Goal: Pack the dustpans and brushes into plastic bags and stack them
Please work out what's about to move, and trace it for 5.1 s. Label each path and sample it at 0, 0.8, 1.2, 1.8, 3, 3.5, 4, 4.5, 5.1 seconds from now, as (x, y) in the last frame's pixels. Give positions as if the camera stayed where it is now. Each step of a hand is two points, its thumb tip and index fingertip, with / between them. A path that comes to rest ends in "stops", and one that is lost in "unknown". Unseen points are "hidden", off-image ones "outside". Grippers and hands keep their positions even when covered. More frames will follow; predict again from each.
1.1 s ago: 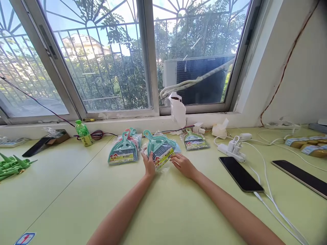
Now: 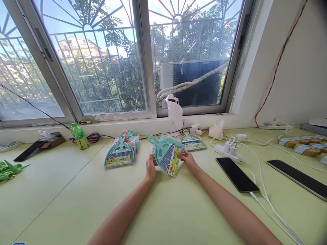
teal dustpan: (167, 154) (170, 157) (169, 158) (162, 160) (177, 174) (178, 177) (175, 175) (179, 183) (180, 184)
teal hand brush: (165, 153) (168, 157) (167, 156) (162, 159) (174, 175) (175, 177) (179, 173) (202, 170) (199, 172)
yellow printed label card: (174, 162) (177, 162) (176, 161) (179, 155) (208, 154) stops
clear plastic bag: (158, 148) (147, 140) (96, 179) (91, 213) stops
left hand: (152, 153)/(160, 154) (144, 151)/(150, 151) (140, 151)/(141, 148) (153, 153)/(153, 151) (165, 161)/(167, 160) (166, 161)/(169, 161) (164, 159)/(168, 160) (168, 165)/(168, 169) (170, 167)/(161, 172)
right hand: (177, 154)/(178, 152) (179, 154)/(178, 152) (179, 153)/(179, 152) (184, 149)/(184, 154) (170, 163)/(172, 163) (171, 164)/(174, 164) (173, 158)/(176, 161) (199, 160)/(201, 160) (195, 164)/(197, 163)

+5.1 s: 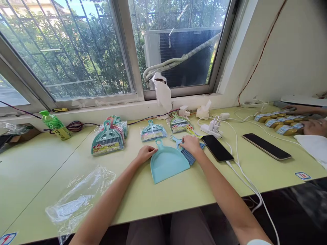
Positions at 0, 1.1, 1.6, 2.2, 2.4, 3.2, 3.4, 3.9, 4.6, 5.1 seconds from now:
teal dustpan: (168, 163) (170, 152) (172, 154) (172, 156) (171, 155) (172, 156) (173, 156) (173, 156) stops
teal hand brush: (185, 150) (182, 140) (173, 156) (172, 157) (171, 158) (172, 158) (172, 157) (173, 158) (174, 157) (174, 155)
left hand: (158, 149)/(149, 154) (158, 149)/(152, 156) (158, 150)/(156, 147) (153, 149)/(159, 146) (155, 150)/(158, 148) (155, 151)/(158, 149) (155, 150)/(160, 147) (153, 148)/(159, 144) (154, 150)/(161, 146) (156, 151)/(160, 149)
right hand: (182, 143)/(183, 142) (181, 132)/(182, 131) (169, 150)/(170, 147) (166, 151)/(167, 149) stops

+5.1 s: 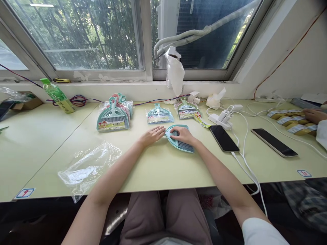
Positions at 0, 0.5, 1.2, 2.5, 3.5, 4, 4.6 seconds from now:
teal dustpan: (179, 138) (179, 137) (179, 136) (178, 133) (156, 119) (156, 119) (159, 120)
teal hand brush: (179, 140) (179, 139) (179, 137) (177, 133) (156, 119) (156, 119) (158, 119)
yellow printed label card: (201, 122) (201, 122) (201, 122) (201, 122) (190, 121) stops
left hand: (161, 134)/(165, 133) (163, 135)/(166, 134) (163, 135)/(166, 135) (165, 126)/(168, 123) (155, 125)/(150, 120) stops
right hand: (171, 136)/(170, 134) (171, 136)/(170, 134) (171, 136)/(169, 133) (174, 123)/(175, 123) (197, 126)/(194, 122) (194, 127)/(193, 123) (189, 128)/(191, 122)

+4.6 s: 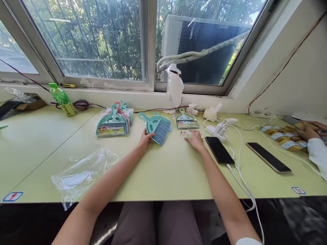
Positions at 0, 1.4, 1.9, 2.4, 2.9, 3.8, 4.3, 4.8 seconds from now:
teal dustpan: (158, 129) (166, 137) (165, 138) (167, 139) (164, 136) (165, 134) (165, 134) (167, 132)
teal hand brush: (158, 128) (165, 135) (164, 135) (166, 136) (163, 133) (163, 131) stops
yellow printed label card: (188, 134) (166, 146) (166, 146) (167, 146) (166, 143) (167, 138) (167, 138) (170, 137)
left hand: (156, 135)/(152, 128) (161, 142)/(163, 129) (160, 145)/(164, 129) (161, 139)/(164, 130) (161, 143)/(161, 127) (160, 140)/(157, 126) (160, 140)/(157, 125) (153, 141)/(146, 125)
right hand: (187, 138)/(189, 132) (165, 141)/(166, 142) (165, 140)/(165, 142) (164, 141)/(165, 142) (171, 136)/(170, 133) (173, 136)/(173, 135) (169, 139)/(171, 136) (171, 138)/(173, 134)

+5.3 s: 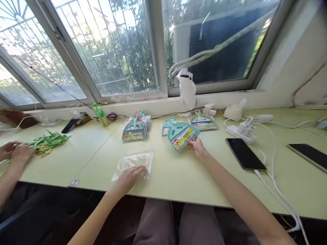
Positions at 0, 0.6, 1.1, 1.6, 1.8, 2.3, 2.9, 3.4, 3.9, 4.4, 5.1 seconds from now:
teal dustpan: (181, 135) (185, 132) (185, 134) (183, 136) (183, 137) (178, 138) (178, 139) (179, 136) (179, 133) (175, 137) (177, 134)
teal hand brush: (179, 132) (184, 130) (183, 132) (181, 134) (181, 135) (176, 136) (176, 137) (177, 134) (177, 132) (173, 135) (175, 132)
clear plastic bag: (134, 165) (160, 135) (158, 135) (158, 135) (158, 135) (155, 128) (156, 124) (158, 120) (164, 120) (168, 127) (172, 127)
left hand: (135, 173)/(146, 172) (157, 130)/(159, 124) (166, 144)/(172, 139) (166, 143)/(166, 141) (162, 142)/(166, 142) (153, 134)/(157, 132) (153, 135)/(158, 127) (160, 134)/(159, 125) (163, 137)/(161, 128) (167, 136)/(168, 133) (174, 143)/(176, 141)

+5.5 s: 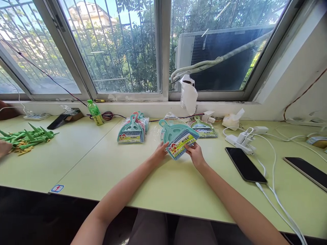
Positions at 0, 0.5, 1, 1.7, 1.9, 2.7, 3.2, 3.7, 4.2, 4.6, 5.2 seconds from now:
clear plastic bag: (175, 132) (174, 135) (178, 138) (177, 136) (178, 135) (180, 137) stops
left hand: (169, 142)/(173, 140) (175, 149)/(173, 144) (176, 152)/(175, 146) (177, 151)/(177, 147) (180, 154)/(185, 151) (178, 148)/(173, 139) (178, 148)/(172, 139) (178, 149)/(172, 139) (177, 149)/(172, 140) (177, 149)/(171, 138) (178, 151)/(173, 141)
right hand: (184, 144)/(187, 142) (182, 145)/(184, 143) (191, 139)/(191, 141) (184, 145)/(186, 142) (185, 143)/(187, 139) (186, 143)/(188, 140) (187, 144)/(186, 141) (185, 145)/(186, 142) stops

